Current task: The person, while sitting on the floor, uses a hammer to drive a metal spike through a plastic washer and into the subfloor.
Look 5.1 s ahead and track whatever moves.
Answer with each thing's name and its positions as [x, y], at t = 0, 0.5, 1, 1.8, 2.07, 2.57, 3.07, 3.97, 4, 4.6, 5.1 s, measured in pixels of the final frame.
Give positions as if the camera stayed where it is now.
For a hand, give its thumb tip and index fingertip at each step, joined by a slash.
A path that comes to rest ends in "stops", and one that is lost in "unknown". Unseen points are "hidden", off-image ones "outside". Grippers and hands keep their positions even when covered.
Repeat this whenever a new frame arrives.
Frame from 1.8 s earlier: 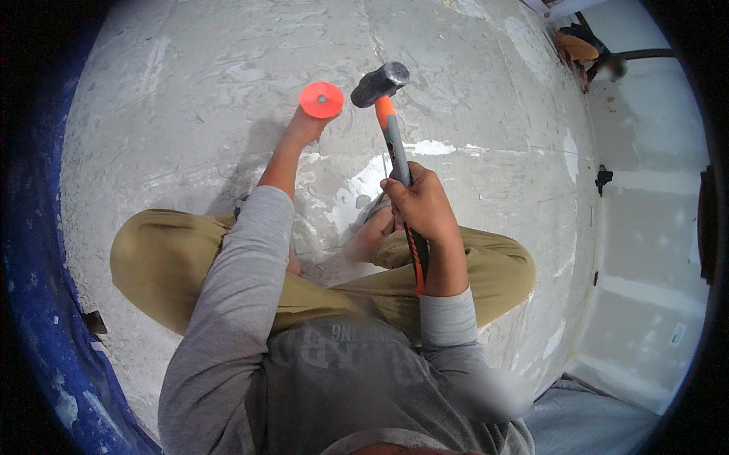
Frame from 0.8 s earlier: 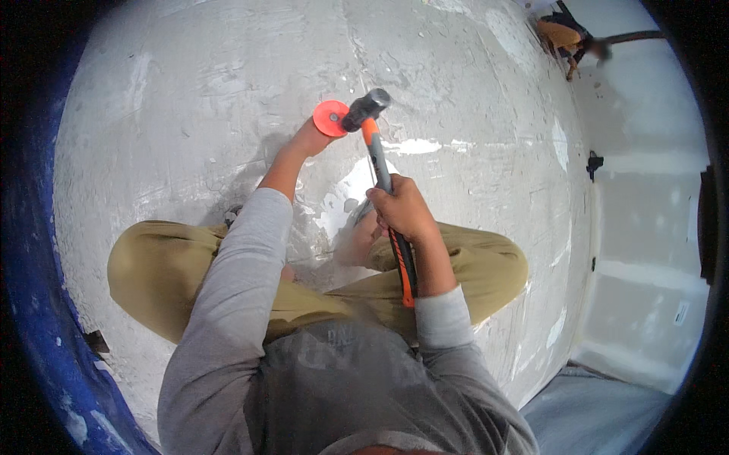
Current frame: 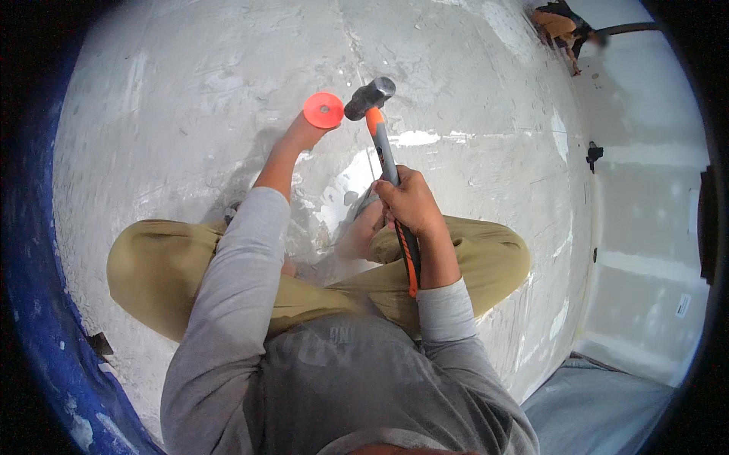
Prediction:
small sledgehammer with gray and orange handle: [386, 157] [379, 160] [373, 153] [361, 156] [434, 62] [356, 139] [351, 143] [344, 194] stops
metal spike chisel with orange plastic disc: [323, 111] [282, 90] [299, 102] [293, 111] [296, 105] [294, 102] [300, 106] [243, 91] [245, 92] [216, 88] [198, 101]
left hand: [340, 121]/[337, 105] [300, 96]/[293, 89] [314, 111]/[309, 102] [309, 125]/[306, 112] [309, 114]/[306, 107] [311, 116]/[308, 103] [317, 114]/[316, 102] [260, 89]/[252, 85] [261, 89]/[254, 85] [235, 86]/[228, 83] [218, 88]/[209, 91]
right hand: [379, 182]/[385, 188] [371, 186]/[378, 192] [366, 184]/[375, 188] [356, 180]/[366, 187] [401, 86]/[409, 102] [352, 171]/[362, 174] [348, 169]/[359, 171] [342, 212]/[349, 219] stops

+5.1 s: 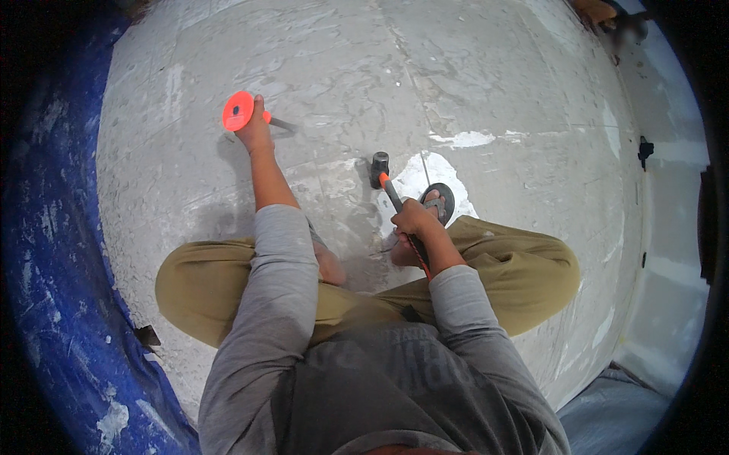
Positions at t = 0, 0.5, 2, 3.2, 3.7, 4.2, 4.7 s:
metal spike chisel with orange plastic disc: [240, 111] [238, 111] [300, 219] [262, 155] [279, 214] [277, 193] [274, 197]
left hand: [260, 97]/[252, 100] [257, 96]/[246, 98] [274, 247]/[271, 242] [267, 176]/[264, 167] [271, 232]/[280, 225] [275, 215]/[280, 204] [276, 215]/[279, 205]

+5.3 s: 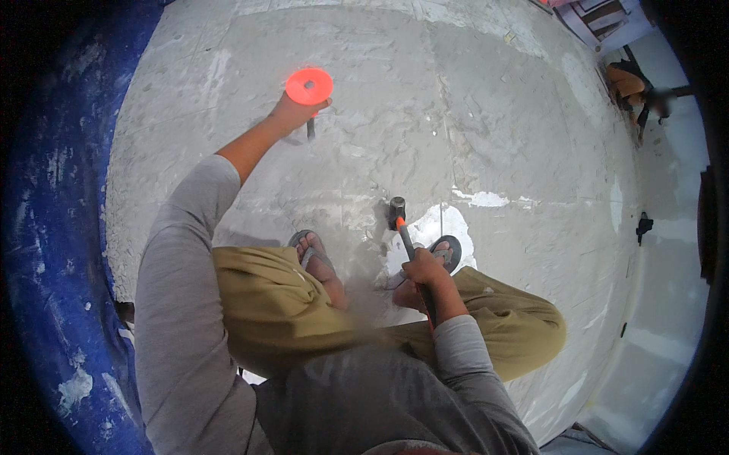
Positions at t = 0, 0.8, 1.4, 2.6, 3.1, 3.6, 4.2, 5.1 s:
small sledgehammer with gray and orange handle: [408, 242] [410, 245] [408, 244] [491, 69] [452, 74] [387, 156] [421, 150] [392, 161]
metal spike chisel with orange plastic disc: [309, 89] [327, 107] [318, 106] [335, 121] [330, 121] [338, 126] [321, 106] [332, 121]
left hand: [328, 101]/[323, 88] [342, 121]/[333, 107] [335, 120]/[322, 103] [342, 136]/[338, 122] [338, 136]/[335, 122] [350, 136]/[348, 121] [340, 115]/[327, 105] [342, 130]/[336, 115]
right hand: [408, 263]/[418, 259] [408, 268]/[418, 266] [405, 266]/[419, 263] [426, 87]/[431, 95] [413, 112]/[426, 123] [382, 187]/[391, 193] [405, 183]/[415, 191] [380, 182]/[390, 188]

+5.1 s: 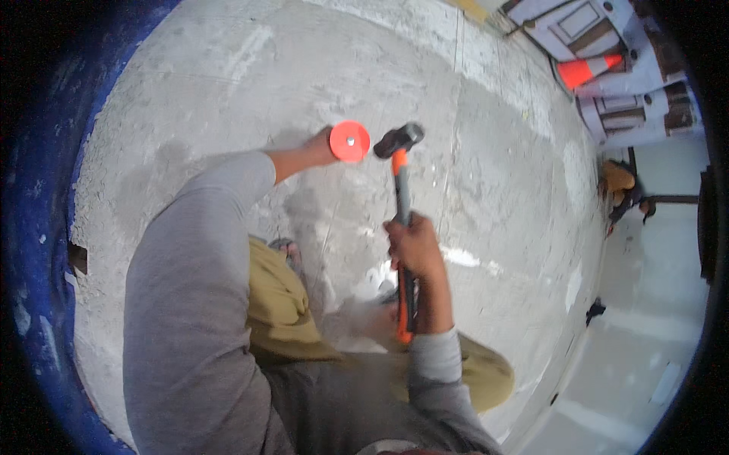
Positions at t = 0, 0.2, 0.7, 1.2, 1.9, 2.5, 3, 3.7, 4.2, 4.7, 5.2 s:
small sledgehammer with gray and orange handle: [403, 205] [476, 185] [392, 213] [486, 198] [387, 204] [438, 194] [422, 234] [519, 208] [398, 218] [522, 193] [467, 216]
metal spike chisel with orange plastic disc: [349, 142] [349, 141] [352, 161] [346, 130] [351, 144] [363, 144] [334, 106] [361, 143] [355, 155] [359, 146] [359, 138]
left hand: [355, 154]/[354, 137] [356, 158]/[354, 143] [358, 171]/[360, 157] [359, 150]/[352, 133] [368, 164]/[366, 147] [364, 165]/[361, 150] [349, 123]/[340, 114] [366, 165]/[362, 145] [364, 164]/[368, 144] [365, 168]/[366, 150] [373, 159]/[364, 140]
right hand: [387, 221]/[392, 228] [451, 206]/[453, 215] [377, 238]/[382, 244] [456, 227]/[459, 233] [384, 221]/[387, 226] [412, 205]/[413, 208] [405, 247]/[407, 256] [482, 231]/[483, 235] [389, 225]/[393, 232] [475, 200]/[476, 205] [438, 238]/[440, 244]

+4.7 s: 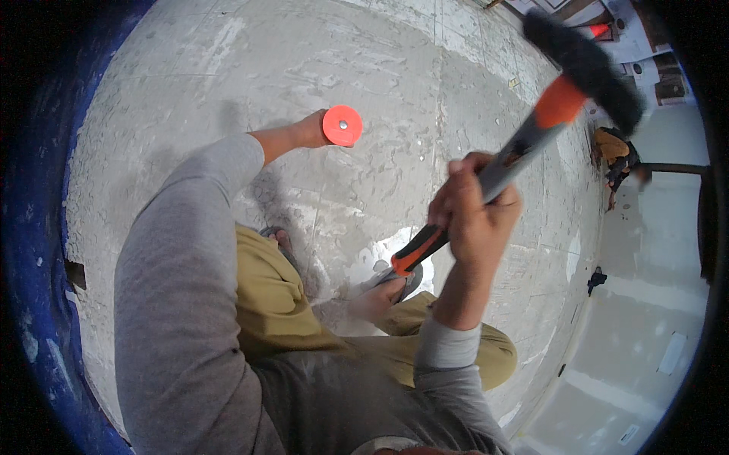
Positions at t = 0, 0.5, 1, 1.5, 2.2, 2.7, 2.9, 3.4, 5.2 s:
small sledgehammer with gray and orange handle: [510, 159] [454, 188] [591, 209] [395, 199] [392, 224] [420, 229] [423, 224] [514, 222] [501, 227]
metal spike chisel with orange plastic disc: [342, 126] [341, 118] [347, 131] [348, 137] [351, 148] [347, 102] [352, 115] [368, 138] [368, 130]
left hand: [349, 148]/[349, 129] [356, 138]/[347, 119] [356, 149]/[352, 133] [357, 153]/[357, 135] [354, 153]/[350, 141] [364, 118]/[351, 104] [367, 133]/[357, 116] [368, 158]/[369, 142] [368, 148]/[370, 135]
right hand: [459, 168]/[461, 175] [424, 212]/[428, 219] [554, 211]/[545, 218] [384, 216]/[389, 224] [378, 241]/[382, 249] [403, 246]/[405, 253] [403, 245]/[406, 252] [482, 234]/[480, 240] [472, 235]/[470, 238]

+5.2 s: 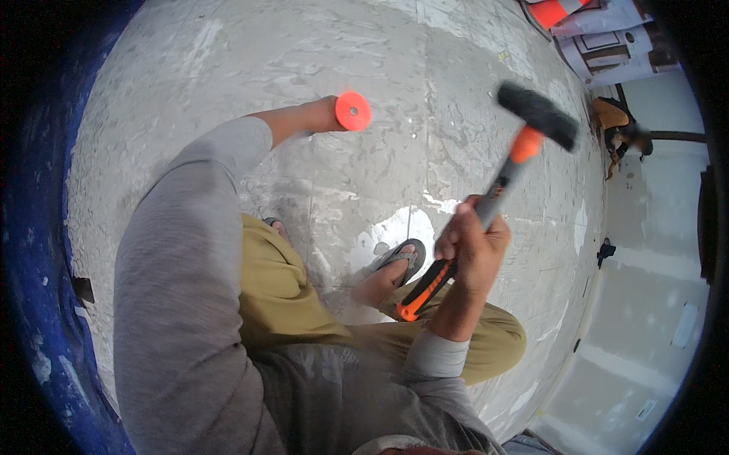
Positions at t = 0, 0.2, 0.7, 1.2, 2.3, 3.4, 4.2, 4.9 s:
small sledgehammer with gray and orange handle: [494, 195] [525, 192] [424, 193] [418, 201] [601, 207] [478, 192] [440, 184] [428, 193]
metal spike chisel with orange plastic disc: [352, 111] [360, 123] [353, 109] [325, 94] [349, 123] [334, 122] stops
left hand: [353, 129]/[355, 116] [356, 141]/[360, 127] [351, 128]/[355, 112] [340, 112]/[331, 102] [355, 142]/[353, 126] [347, 141]/[341, 125] stops
right hand: [464, 206]/[463, 209] [476, 177]/[473, 182] [402, 210]/[405, 216] [399, 219]/[402, 226] [571, 193]/[564, 193] [453, 208]/[455, 214] [407, 201]/[410, 208] [406, 216]/[409, 221]

